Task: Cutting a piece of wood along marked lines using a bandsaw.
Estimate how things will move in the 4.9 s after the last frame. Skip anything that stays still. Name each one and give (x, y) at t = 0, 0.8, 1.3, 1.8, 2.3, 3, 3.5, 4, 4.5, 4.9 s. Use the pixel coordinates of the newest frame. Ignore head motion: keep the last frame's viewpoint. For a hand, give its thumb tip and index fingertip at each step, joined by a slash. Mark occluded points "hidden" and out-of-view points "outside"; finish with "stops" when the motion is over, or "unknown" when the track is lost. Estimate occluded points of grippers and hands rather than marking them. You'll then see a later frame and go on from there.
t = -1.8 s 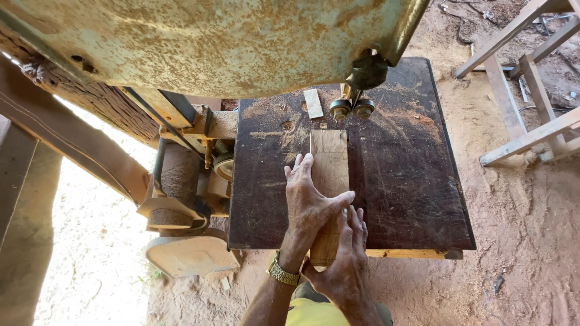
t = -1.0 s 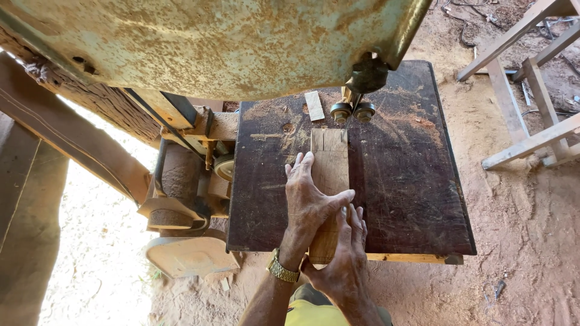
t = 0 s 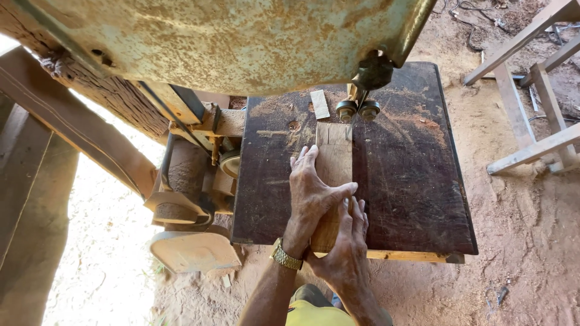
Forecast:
marked wooden board: (333, 187) (395, 182) (391, 169) (391, 164) (391, 161) (391, 160) (391, 160) (390, 157) (388, 157) (395, 200)
left hand: (354, 187)/(319, 149) (343, 197)/(334, 175) (335, 181)/(335, 162) (335, 178)/(336, 159) (337, 177)/(336, 158) (336, 176)/(335, 157) (336, 175)/(335, 156) (336, 172)/(334, 154) (333, 170)/(332, 155) (341, 211)/(329, 188)
right hand: (300, 251)/(346, 199) (375, 210)/(392, 163) (358, 186)/(375, 146) (358, 180)/(376, 143) (358, 179)/(376, 141) (360, 176)/(377, 140) (365, 171)/(375, 138) (370, 170)/(374, 138) (363, 168)/(373, 136) (366, 211)/(384, 173)

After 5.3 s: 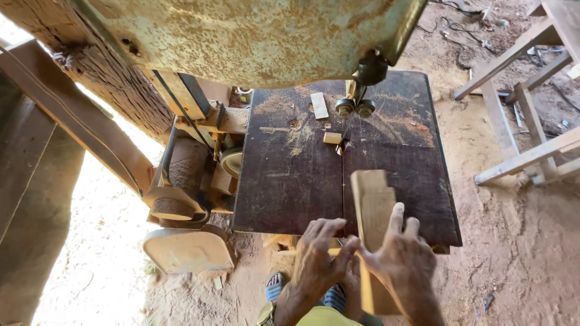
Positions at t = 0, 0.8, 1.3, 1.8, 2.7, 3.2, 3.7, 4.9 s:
marked wooden board: (378, 237) (311, 178) (309, 163) (308, 158) (308, 156) (309, 155) stops
left hand: (353, 239)/(342, 222) (312, 205)/(317, 168) (322, 187)/(320, 145) (320, 182)/(321, 141) (321, 179)/(321, 140) (320, 179)/(321, 140) (319, 177)/(322, 138) (319, 173)/(321, 135)
right hand: (355, 237)/(402, 205) (361, 197)/(369, 176) (354, 178)/(363, 163) (353, 173)/(362, 160) (353, 169)/(362, 157) (353, 169)/(362, 156) (353, 169)/(362, 156) (353, 166)/(361, 152)

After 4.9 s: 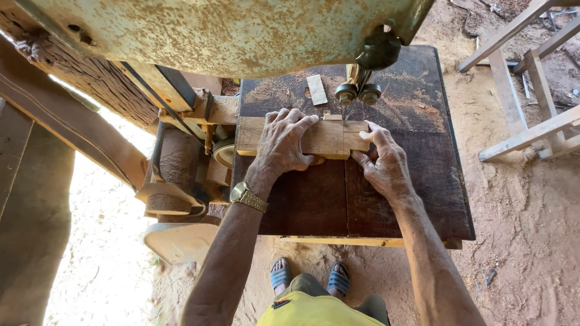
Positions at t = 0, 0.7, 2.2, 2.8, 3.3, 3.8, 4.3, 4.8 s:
marked wooden board: (303, 138) (303, 135) (364, 234) (374, 234) (389, 216) (399, 209) (416, 193) (411, 176)
small square wood offcut: hidden hidden (408, 143) (408, 143) (450, 123) hidden hidden hidden
left hand: (316, 162)/(316, 120) (316, 160)/(317, 117) (319, 223)/(295, 205) (337, 213)/(315, 185) (334, 220)/(321, 211) (341, 212)/(325, 205) (351, 202)/(348, 204) (345, 187)/(342, 183)
right hand: (353, 153)/(361, 137) (352, 149)/(361, 133) (373, 271)/(397, 223) (396, 278)/(405, 234) (459, 141)/(469, 122) (484, 226)/(484, 222) (386, 212)/(392, 174) (367, 191)/(385, 150)

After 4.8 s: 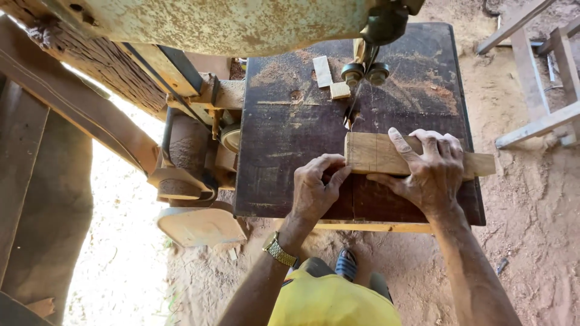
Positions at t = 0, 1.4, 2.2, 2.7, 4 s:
marked wooden board: (417, 157) (413, 138) (412, 133) (410, 130) (412, 126)
left hand: (349, 167)/(345, 163) (445, 166)/(414, 119) (445, 160)/(412, 115) (443, 156)/(410, 112) (445, 151)/(413, 107)
right hand: (373, 173)/(392, 131) (407, 128)/(413, 122) (404, 123)/(410, 118) (403, 122)/(408, 116) (404, 118)/(409, 111)

